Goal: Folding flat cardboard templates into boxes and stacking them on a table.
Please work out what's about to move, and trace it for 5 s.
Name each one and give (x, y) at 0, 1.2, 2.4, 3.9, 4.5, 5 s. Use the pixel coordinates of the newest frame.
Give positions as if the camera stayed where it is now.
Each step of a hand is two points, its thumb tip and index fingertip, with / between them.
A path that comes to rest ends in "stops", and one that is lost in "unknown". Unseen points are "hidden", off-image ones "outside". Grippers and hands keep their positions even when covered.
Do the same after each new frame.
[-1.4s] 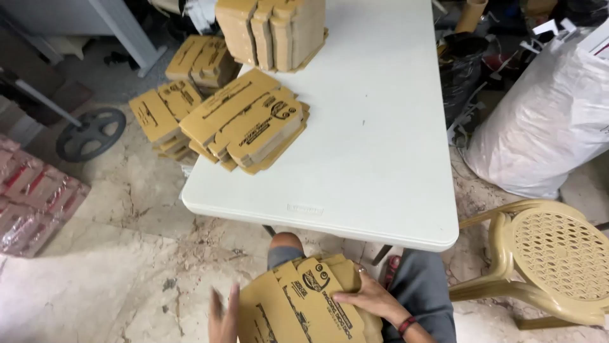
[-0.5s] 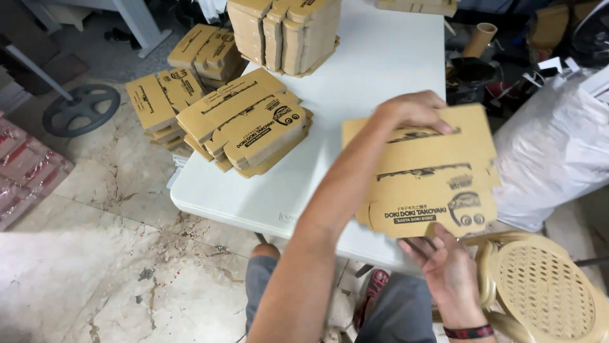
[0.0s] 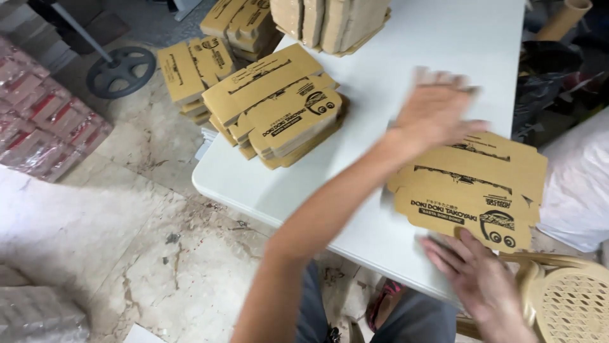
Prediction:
stack of flat printed cardboard templates: (468, 189) (476, 166) (488, 168) stops
bundle of flat printed cardboard templates: (274, 100) (274, 100) (278, 105) (279, 104) (294, 109) (375, 160)
left hand: (491, 127)/(478, 92) (443, 217)/(460, 206) (273, 73)/(260, 72) (274, 89)/(259, 66) (287, 75)/(293, 73) unknown
right hand: (463, 234)/(454, 232) (593, 196)/outside (387, 160)/(386, 183) (302, 117)/(299, 141) (331, 143)/(324, 142) (342, 137)/(337, 103)

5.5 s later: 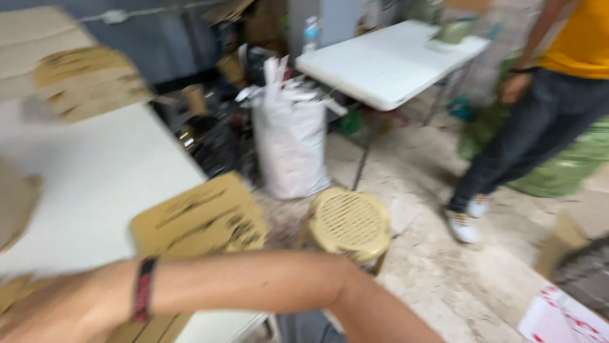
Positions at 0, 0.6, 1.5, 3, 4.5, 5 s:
bundle of flat printed cardboard templates: (95, 319) outside outside outside outside outside
left hand: (113, 329)/(90, 309) outside outside outside outside outside
right hand: (36, 342)/outside (137, 318)/(99, 264) (91, 278)/(85, 296) (111, 261)/(108, 280) (153, 323)/(125, 306) outside

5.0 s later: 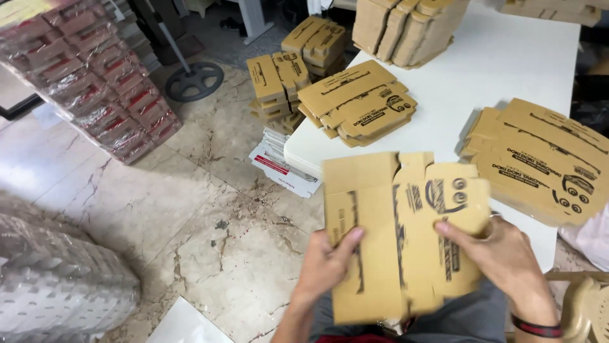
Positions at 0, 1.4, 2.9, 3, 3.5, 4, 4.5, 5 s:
bundle of flat printed cardboard templates: (400, 233) (359, 277) (393, 296) (393, 296) (386, 295) (394, 288) stops
left hand: (362, 234)/(353, 256) (368, 227)/(350, 249) (329, 228)/(327, 261) (325, 229)/(325, 262) (316, 232)/(317, 264) (322, 230)/(323, 264) (323, 231)/(323, 265) (328, 230)/(327, 265)
right hand: (437, 224)/(453, 234) (372, 262)/(397, 243) (439, 321)/(418, 296) (437, 314)/(417, 298) (424, 297)/(409, 263) (424, 303)/(414, 272) (422, 303)/(412, 278) (423, 302)/(414, 281)

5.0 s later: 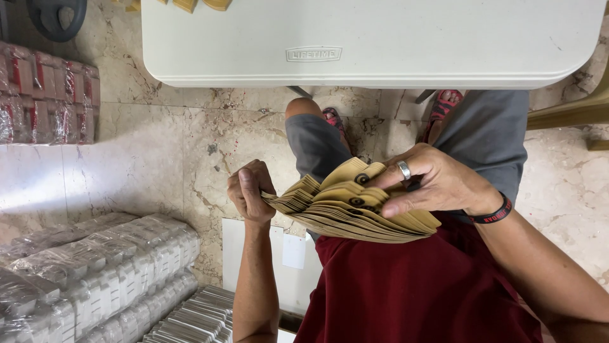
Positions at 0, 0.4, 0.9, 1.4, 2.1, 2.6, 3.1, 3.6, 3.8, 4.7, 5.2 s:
bundle of flat printed cardboard templates: (347, 204) (342, 203) (345, 204) (340, 204) (343, 208) (340, 203) (341, 202) (353, 197) (333, 200) outside outside
thin bundle of flat printed cardboard templates: hidden hidden hidden hidden hidden hidden hidden hidden hidden (193, 44) outside
left hand: (245, 171)/(272, 201) (246, 169)/(269, 197) (247, 170)/(268, 198) (248, 168)/(266, 195) (248, 169)/(268, 196) (250, 168)/(269, 193) (251, 168)/(269, 194) (287, 166)/(286, 168) (236, 212)/(240, 188) (104, 40)/outside outside
right hand: (381, 213)/(363, 193) (387, 243)/(358, 189) (382, 229)/(355, 187) (370, 239)/(350, 194) (370, 200)/(349, 163) (368, 237)/(348, 189) (371, 227)/(348, 186) (379, 207)/(363, 185) (383, 203)/(362, 179) outside outside

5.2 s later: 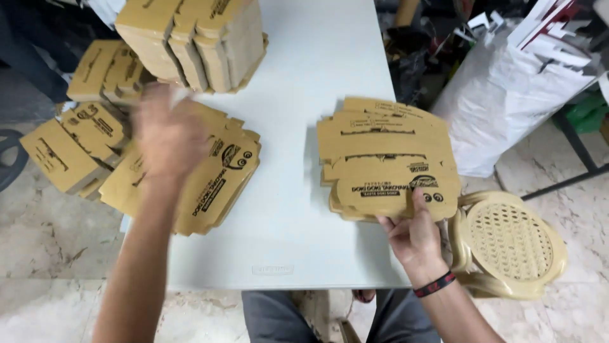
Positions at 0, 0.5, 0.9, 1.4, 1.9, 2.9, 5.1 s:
stack of flat printed cardboard templates: (381, 107) (386, 162) (384, 162) (397, 173) (398, 119) (381, 199) (362, 184)
left hand: (197, 123)/(200, 95) (364, 162)/(361, 131) (362, 158)/(317, 132) (368, 168)/(338, 158) (315, 167)/(295, 123) (308, 224)/(271, 177) (303, 234)/(260, 170)
right hand: (416, 189)/(408, 185) (437, 258)/(423, 270) (428, 115)/(430, 106) (435, 166)/(424, 160) (455, 171)/(452, 123) (482, 171)/(478, 150) unknown

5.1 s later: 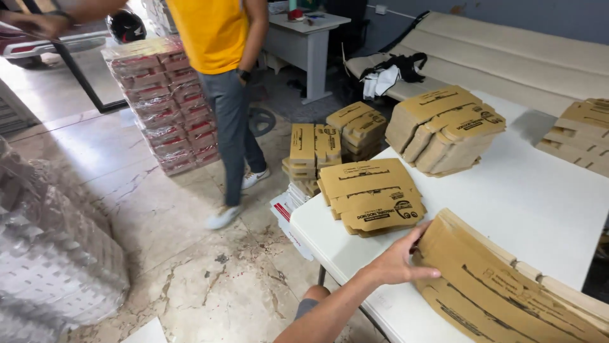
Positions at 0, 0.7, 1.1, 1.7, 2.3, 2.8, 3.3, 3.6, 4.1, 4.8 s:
stack of flat printed cardboard templates: (504, 286) (498, 290) (497, 283) (494, 284) (492, 286) (498, 289) (531, 281) (525, 278) (532, 256) (544, 251)
left hand: (439, 272)/(432, 220) (433, 271)/(427, 229) (431, 273)/(428, 235) (430, 273)/(424, 230) (421, 281)/(418, 237) (430, 276)/(418, 232) (474, 255)/(464, 242) (482, 251)/(469, 234) (492, 232)/(479, 218) (505, 204)/(487, 175)

